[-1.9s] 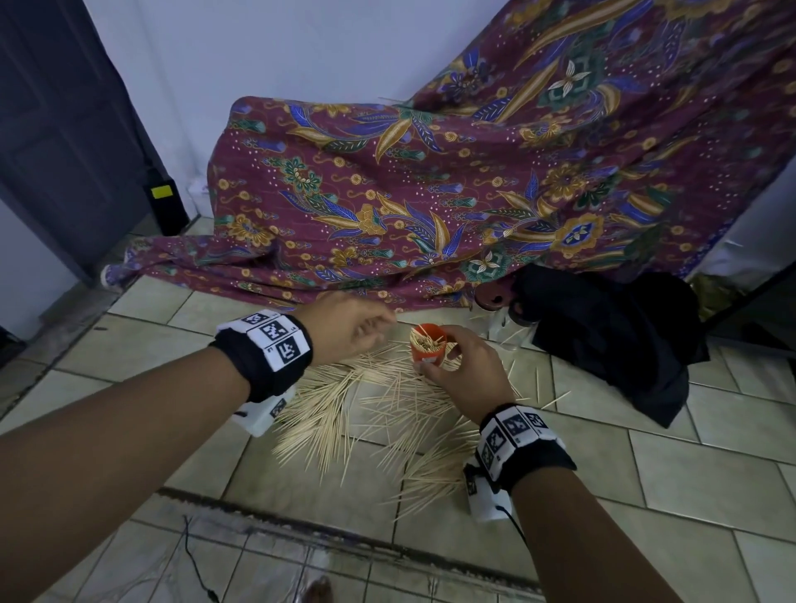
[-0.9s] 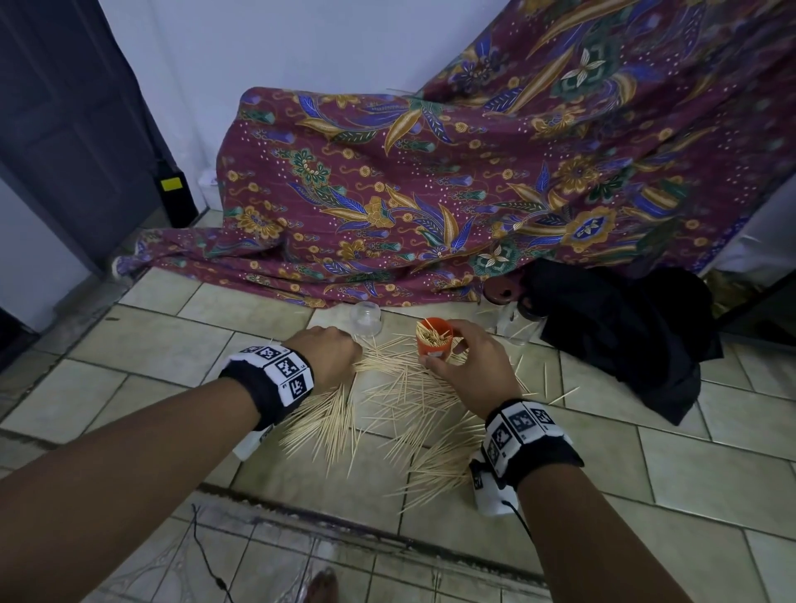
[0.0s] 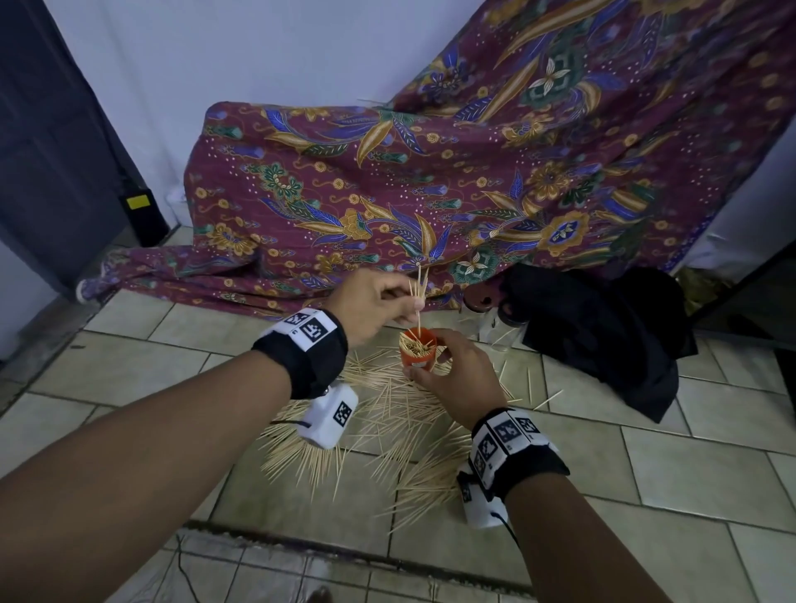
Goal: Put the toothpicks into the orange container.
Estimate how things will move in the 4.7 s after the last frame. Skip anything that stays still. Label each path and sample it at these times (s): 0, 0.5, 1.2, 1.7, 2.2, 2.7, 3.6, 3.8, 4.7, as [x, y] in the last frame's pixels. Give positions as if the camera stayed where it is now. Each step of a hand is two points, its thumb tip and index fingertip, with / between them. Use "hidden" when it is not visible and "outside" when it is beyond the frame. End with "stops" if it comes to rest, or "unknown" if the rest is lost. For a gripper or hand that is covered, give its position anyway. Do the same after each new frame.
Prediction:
small pinch of toothpicks: [419, 296] [419, 334] hidden hidden hidden hidden hidden hidden hidden
left hand: [420, 304]/[423, 304] [421, 326]/[424, 322] [416, 368]/[430, 318] [416, 368]/[429, 313] [407, 372]/[422, 323] [379, 353]/[391, 311] [355, 370]/[361, 366] [353, 365]/[363, 364] [420, 319]/[410, 322]

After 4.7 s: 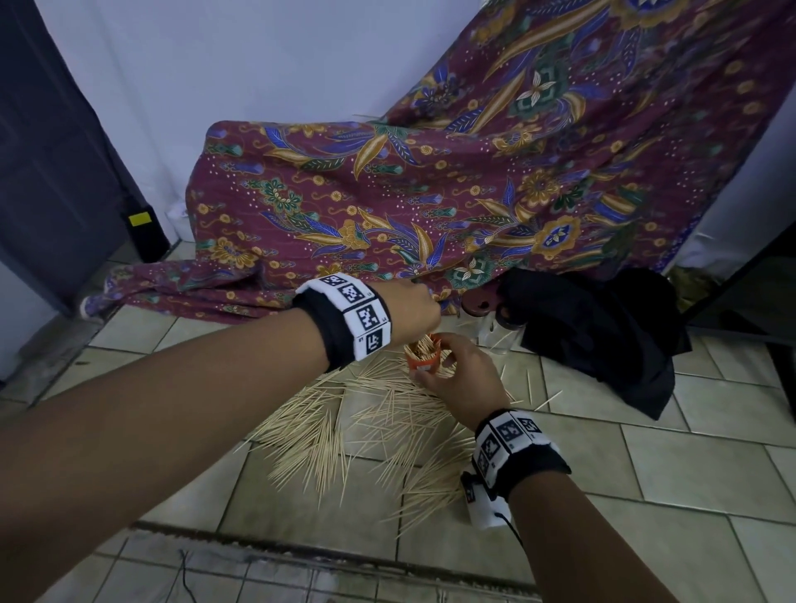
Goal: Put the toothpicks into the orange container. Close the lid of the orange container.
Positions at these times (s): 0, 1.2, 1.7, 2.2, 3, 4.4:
orange toothpick container: [423, 358] [428, 355] [430, 345] [424, 335] [399, 333] [438, 282]
clear plastic dome lid: hidden hidden hidden hidden [350, 332] [423, 244]
left hand: [420, 325]/[410, 328] [435, 332]/[437, 328] [423, 371]/[439, 313] [416, 345]/[426, 300] [342, 347]/[364, 325] [426, 223]/[432, 227]
right hand: [413, 373]/[428, 341] [416, 371]/[431, 342] [418, 358]/[431, 330] [410, 349]/[422, 322] [387, 351]/[402, 320] [420, 298]/[436, 268]

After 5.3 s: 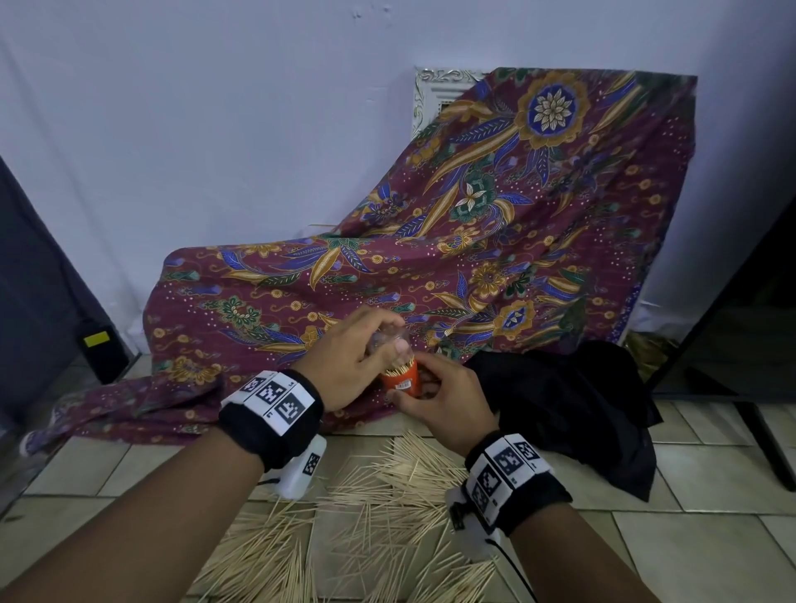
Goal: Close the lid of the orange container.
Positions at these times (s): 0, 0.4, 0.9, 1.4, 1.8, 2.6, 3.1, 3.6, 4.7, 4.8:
orange toothpick container: [400, 378] [399, 382] [400, 394] [397, 387] stops
clear plastic dome lid: [389, 344] [387, 340] [383, 357] [363, 342] [369, 348] [373, 354] stops
left hand: [402, 340]/[401, 323] [402, 339]/[400, 317] [403, 372]/[405, 338] [366, 337]/[371, 313] [367, 342]/[378, 323] [374, 349]/[381, 326] [391, 379]/[389, 337] stops
right hand: [388, 393]/[394, 356] [388, 399]/[394, 362] [386, 410]/[395, 370] [386, 405]/[396, 364] [382, 402]/[392, 361] [380, 404]/[388, 365] [379, 405]/[385, 374] [377, 409]/[381, 374] [377, 405]/[395, 339] [378, 405]/[393, 346]

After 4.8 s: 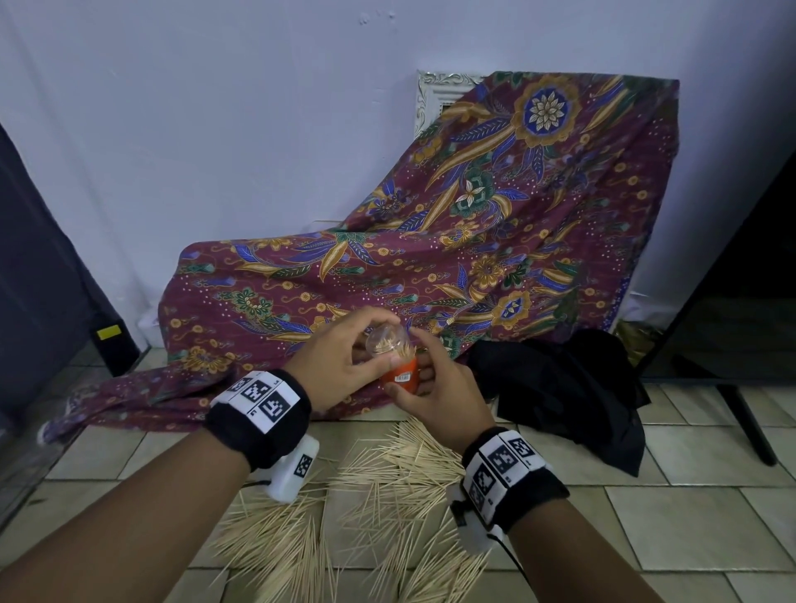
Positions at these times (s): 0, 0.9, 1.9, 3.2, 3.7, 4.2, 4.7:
orange toothpick container: [400, 372] [395, 375] [395, 379] [399, 383] [395, 390] [396, 380] [402, 377]
clear plastic dome lid: [388, 342] [380, 341] [379, 353] [379, 360] [379, 368] [373, 362] [377, 370]
left hand: [400, 359]/[400, 323] [395, 347]/[390, 320] [396, 370]/[398, 336] [394, 382]/[403, 339] [393, 387]/[405, 345] [387, 384]/[396, 342] [391, 397]/[396, 358]
right hand: [388, 386]/[401, 332] [378, 393]/[385, 339] [377, 395]/[386, 373] [380, 399]/[388, 380] [380, 410]/[390, 393] [373, 399]/[386, 360] [386, 397]/[395, 355]

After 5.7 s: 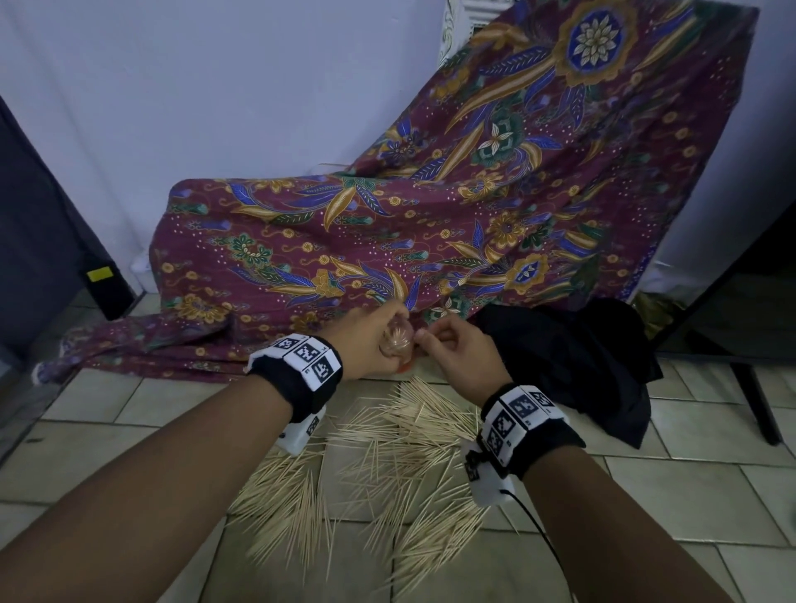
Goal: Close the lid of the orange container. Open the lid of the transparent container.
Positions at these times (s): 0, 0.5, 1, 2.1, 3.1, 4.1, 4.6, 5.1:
orange toothpick container: [402, 359] [387, 375] [386, 375] hidden [382, 373] stops
clear plastic dome lid: [397, 337] [387, 357] [388, 359] hidden [382, 353] stops
transparent container: hidden [452, 365] [452, 365] [467, 365] [424, 358] [427, 403] [426, 409] [458, 404]
dark maroon round lid: hidden [456, 342] [456, 342] [457, 342] [394, 320] [301, 395] [287, 403] [287, 402]
left hand: [407, 364]/[406, 320] [389, 375]/[390, 343] [401, 354]/[401, 317] [460, 363]/[470, 334] [417, 344]/[419, 312] [305, 400]/[289, 402] [289, 407]/[283, 403] [387, 422]/[389, 391]
right hand: [415, 330]/[426, 336] [468, 354]/[476, 358] [487, 364]/[495, 362] [477, 382]/[487, 363] [398, 362]/[413, 337] [405, 412]/[430, 385] [404, 419]/[430, 390] [436, 412]/[464, 381]

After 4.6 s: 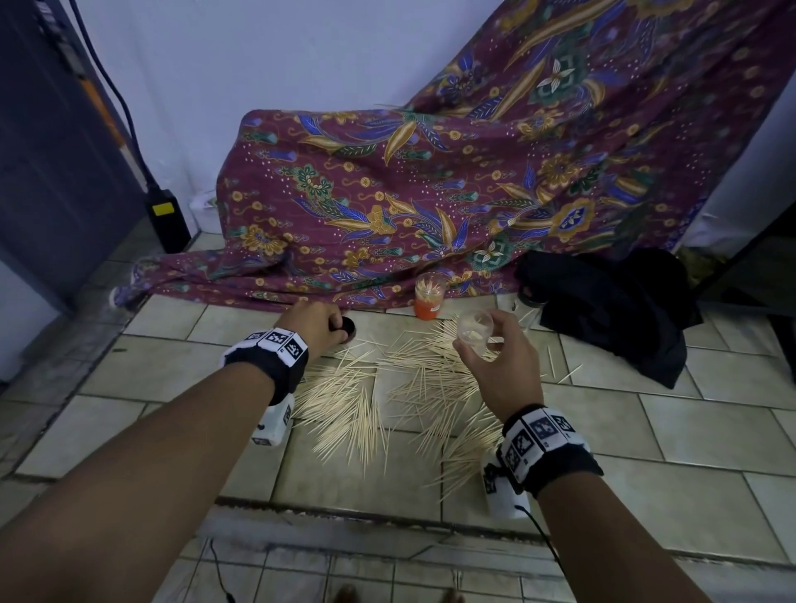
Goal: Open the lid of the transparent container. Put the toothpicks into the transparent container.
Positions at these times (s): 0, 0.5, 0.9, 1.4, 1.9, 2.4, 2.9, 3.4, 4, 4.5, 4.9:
transparent container: [476, 334] [506, 332] [513, 332] [512, 334] [500, 336] [501, 341] [500, 343] [490, 343] [495, 337] [505, 334] [505, 335]
bunch of toothpicks: hidden hidden hidden hidden [466, 324] [462, 312] [474, 313] [488, 329] [477, 324] stops
left hand: [344, 332]/[338, 329] [437, 348]/[437, 322] [461, 363]/[462, 338] [456, 347]/[457, 345] [457, 335]/[455, 337] [446, 305]/[440, 309] [462, 299]/[453, 305] [490, 322]/[487, 313] [493, 317]/[500, 301] [464, 315]/[464, 312] [444, 383]/[442, 345]
right hand: [456, 342]/[480, 317] [485, 338]/[512, 312] [495, 336]/[520, 312] [497, 338]/[518, 312] [483, 344]/[505, 315] [484, 345]/[504, 320] [484, 346]/[503, 325] [474, 349]/[491, 323] [474, 343]/[495, 318] [487, 334]/[508, 314] [486, 335]/[510, 313]

